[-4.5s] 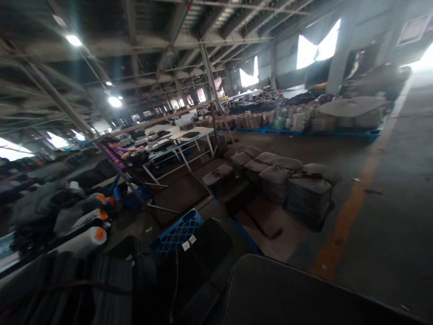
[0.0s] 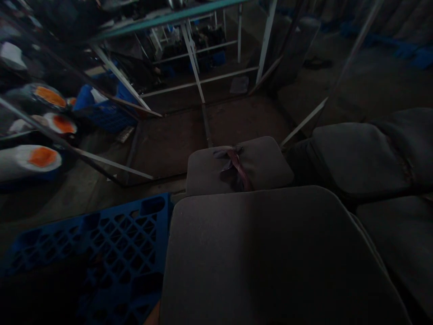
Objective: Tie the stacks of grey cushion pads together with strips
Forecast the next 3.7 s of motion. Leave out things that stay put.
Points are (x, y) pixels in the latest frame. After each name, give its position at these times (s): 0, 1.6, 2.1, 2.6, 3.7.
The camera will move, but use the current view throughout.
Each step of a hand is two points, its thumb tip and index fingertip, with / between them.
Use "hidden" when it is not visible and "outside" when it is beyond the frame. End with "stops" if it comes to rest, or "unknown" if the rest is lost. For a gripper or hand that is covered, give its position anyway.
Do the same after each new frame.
large stack of grey cushion pads: hidden (274, 244) (276, 261) stops

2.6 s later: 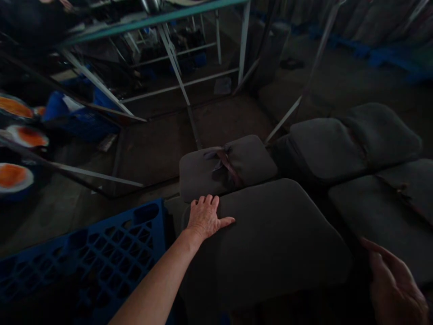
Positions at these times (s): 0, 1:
right hand: (373, 250)/(367, 239) (238, 231)/(243, 213)

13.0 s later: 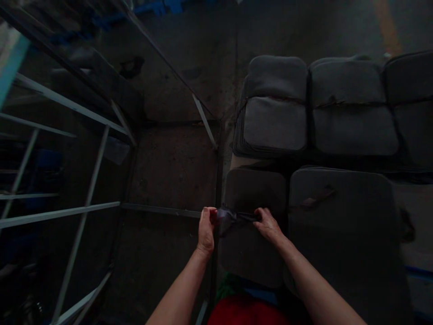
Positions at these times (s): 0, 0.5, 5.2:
dark grey fabric strip: (234, 216) (246, 220) (282, 208)
left hand: (209, 209)/(218, 213) (233, 220)/(237, 215) (350, 260)/(337, 233)
right hand: (257, 222)/(254, 215) (263, 224)/(263, 225) unknown

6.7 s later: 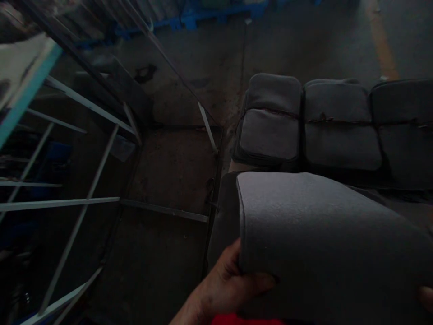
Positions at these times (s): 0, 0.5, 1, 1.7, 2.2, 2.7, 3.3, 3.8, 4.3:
large stack of grey cushion pads: (314, 233) (314, 233) (314, 233) (314, 233) (314, 233) (383, 256) (349, 251) (340, 251) (340, 251)
thin bunch of grey cushion pads: (325, 251) (242, 224) (243, 222) (249, 222) stops
left hand: (273, 286)/(272, 249) (221, 226)/(216, 215) (221, 222)/(216, 212) (240, 232)/(236, 217) (291, 242)/(287, 226) (295, 234)/(285, 225) (293, 233)/(285, 227) (245, 234)/(236, 221) (228, 228)/(212, 219)

